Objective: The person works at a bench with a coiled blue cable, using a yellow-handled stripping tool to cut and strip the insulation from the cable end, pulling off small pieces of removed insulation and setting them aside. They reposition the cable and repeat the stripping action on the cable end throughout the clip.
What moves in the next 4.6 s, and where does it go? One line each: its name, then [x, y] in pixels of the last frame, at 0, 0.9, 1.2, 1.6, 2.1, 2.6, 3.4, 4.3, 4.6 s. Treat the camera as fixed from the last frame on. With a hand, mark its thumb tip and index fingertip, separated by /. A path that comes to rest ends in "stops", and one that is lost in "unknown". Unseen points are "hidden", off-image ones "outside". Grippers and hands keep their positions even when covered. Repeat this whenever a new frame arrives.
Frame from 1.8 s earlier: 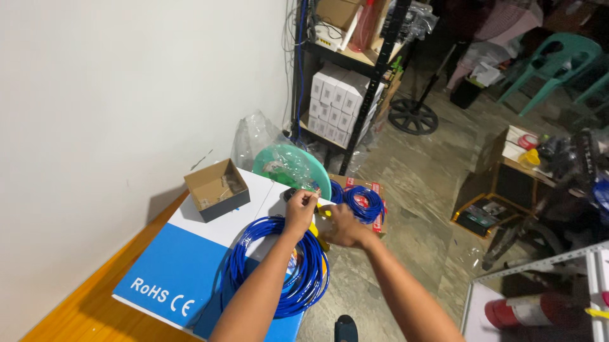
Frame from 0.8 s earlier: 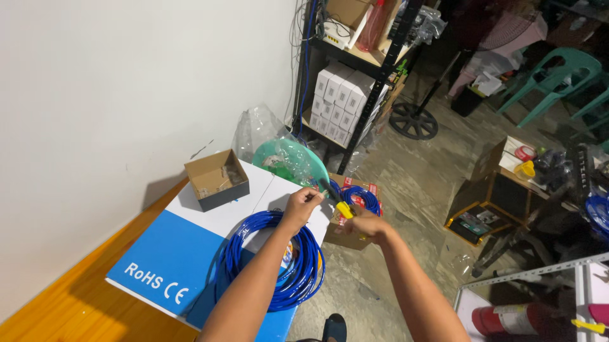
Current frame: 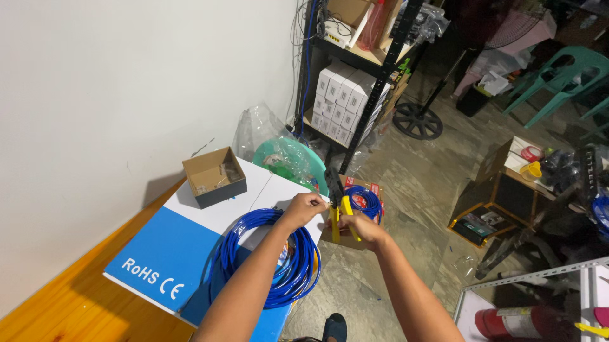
yellow-handled crimping and stripping tool: [339, 200] [329, 200] [328, 201] [327, 201] [327, 201] [328, 199] [325, 200] stops
left hand: [326, 206]/[325, 207] [322, 206]/[319, 206] [321, 207]/[319, 207] [320, 206]/[318, 207] [315, 200]/[319, 206] [318, 202]/[318, 204] [317, 204]/[314, 204] stops
right hand: [341, 223]/[329, 221] [330, 223]/[323, 222] [328, 222]/[323, 222] [326, 222]/[322, 221] [326, 219]/[318, 212] [324, 219]/[323, 219] [321, 220]/[319, 219] [319, 214]/[317, 211] [316, 212]/[318, 213]

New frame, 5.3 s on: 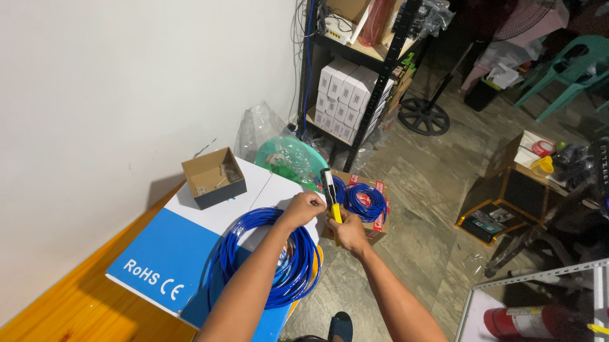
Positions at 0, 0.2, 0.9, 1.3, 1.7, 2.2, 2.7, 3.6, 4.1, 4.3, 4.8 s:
yellow-handled crimping and stripping tool: [333, 202] [332, 202] [351, 195] [323, 197] [311, 206] stops
left hand: [325, 208]/[323, 208] [324, 209]/[323, 208] [322, 199]/[321, 199] [317, 193]/[316, 195] [318, 190]/[317, 193] [319, 190]/[319, 192] [321, 193]/[319, 192] [325, 194]/[324, 195] stops
right hand: [327, 219]/[328, 220] [326, 220]/[327, 220] [346, 213]/[354, 205] [326, 219]/[341, 193] [316, 240]/[329, 194] [321, 187]/[324, 189] [326, 185]/[330, 186] [329, 187]/[333, 189] [333, 190]/[332, 198] [327, 187]/[325, 194] [339, 177]/[331, 183]

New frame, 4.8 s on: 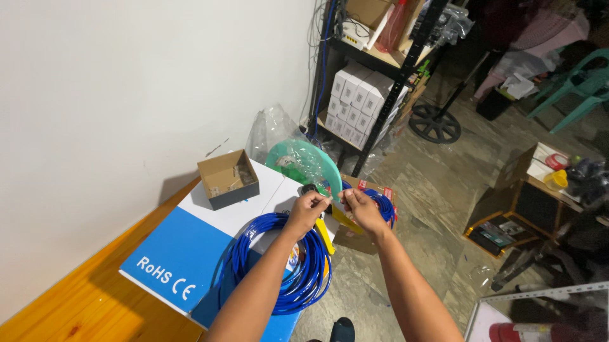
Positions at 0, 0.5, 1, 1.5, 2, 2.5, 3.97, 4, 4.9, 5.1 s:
large coil of blue cable: [281, 263] [282, 260] [282, 260] [279, 259] [278, 260] [279, 259] [263, 250] [264, 252] [259, 242] [257, 238]
left hand: [328, 203]/[327, 204] [330, 199]/[329, 201] [329, 198]/[329, 200] [328, 199]/[328, 201] [325, 198]/[326, 199] [326, 197]/[327, 198] [307, 186]/[309, 185] [307, 187]/[309, 185] [291, 176]/[291, 166] [263, 155]/[263, 147]
right hand: [343, 188]/[335, 193] [342, 193]/[333, 197] [341, 192]/[333, 198] [332, 193]/[331, 198] [336, 192]/[328, 197] [337, 191]/[329, 194] [311, 184]/[309, 181] [311, 185]/[309, 181] [306, 169]/[304, 171] [302, 163]/[299, 163]

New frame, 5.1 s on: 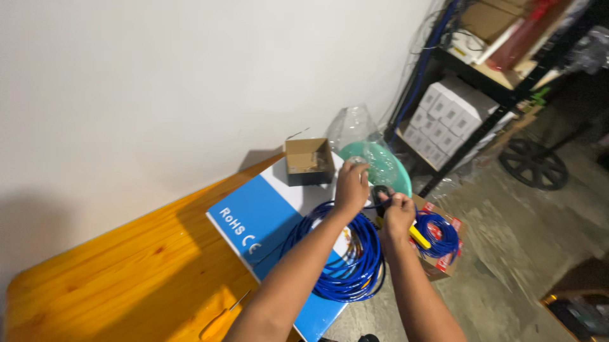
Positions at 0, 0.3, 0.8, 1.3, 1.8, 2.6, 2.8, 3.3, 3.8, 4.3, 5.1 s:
large coil of blue cable: [334, 252] [328, 237] [320, 244] [315, 244] [308, 236] stops
small clear cable connector: hidden hidden hidden hidden [321, 144] [364, 180] [365, 181] [368, 186] [370, 190] [371, 190] [378, 192]
left hand: [365, 175]/[366, 166] [315, 143]/[316, 138] [300, 150]/[303, 147] [299, 149]/[301, 147] [324, 148]/[323, 145] [365, 179]/[364, 177] [365, 182]/[364, 180] [368, 187]/[367, 184] [370, 192]/[367, 186] [370, 193]/[366, 186] [368, 195]/[364, 179]
right hand: [400, 191]/[396, 191] [388, 176]/[386, 177] [381, 186]/[378, 187] [377, 188]/[374, 188] [369, 181]/[366, 181] [369, 184]/[368, 186] [370, 186]/[369, 187] [372, 189]/[372, 189] [374, 193]/[376, 192] [373, 193]/[374, 193] [384, 195]/[378, 192]

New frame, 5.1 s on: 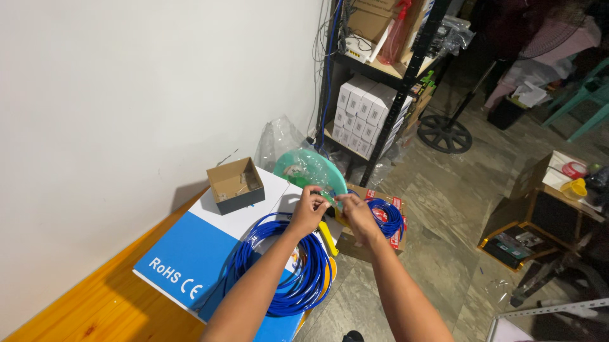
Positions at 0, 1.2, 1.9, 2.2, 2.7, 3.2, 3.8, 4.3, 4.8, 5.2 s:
large coil of blue cable: [283, 264] [270, 268] [266, 270] [265, 269] [264, 268] [264, 266] [262, 264] stops
small clear cable connector: [336, 199] hidden hidden hidden hidden hidden hidden hidden [320, 196] [315, 196]
left hand: [328, 204]/[320, 189] [320, 210]/[319, 209] [315, 209]/[313, 209] [314, 209]/[311, 209] [314, 209]/[312, 210] [311, 205]/[309, 205] [310, 206]/[309, 206] [310, 204]/[309, 204] [306, 201]/[306, 202] [306, 200]/[305, 202]
right hand: [342, 200]/[336, 198] [323, 205]/[325, 207] [319, 209]/[319, 208] [320, 206]/[317, 209] [319, 203]/[317, 207] [320, 200]/[319, 204] [314, 200]/[314, 204] [314, 199]/[316, 203] [322, 199]/[324, 198] [320, 201]/[320, 192]

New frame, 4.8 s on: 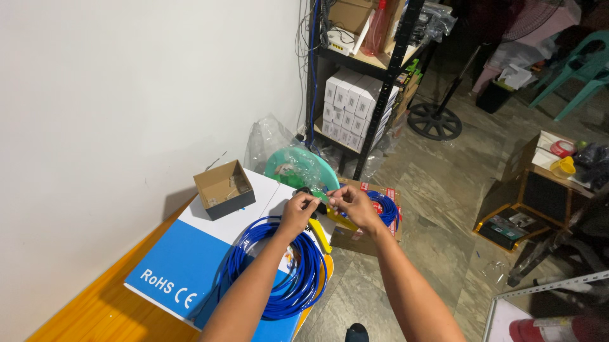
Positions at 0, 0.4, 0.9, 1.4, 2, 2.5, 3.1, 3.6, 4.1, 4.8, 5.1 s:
small clear cable connector: [330, 196] [325, 196] [328, 195] [325, 192] [325, 193] [321, 194] [319, 195] [319, 197] stops
right hand: [333, 198]/[335, 197] [331, 200]/[331, 191] [332, 194]/[332, 190] [327, 200]/[325, 190] [327, 193]/[323, 185] [328, 191]/[324, 185] [327, 194]/[319, 187] [327, 195]/[318, 188] [325, 197]/[316, 191] stops

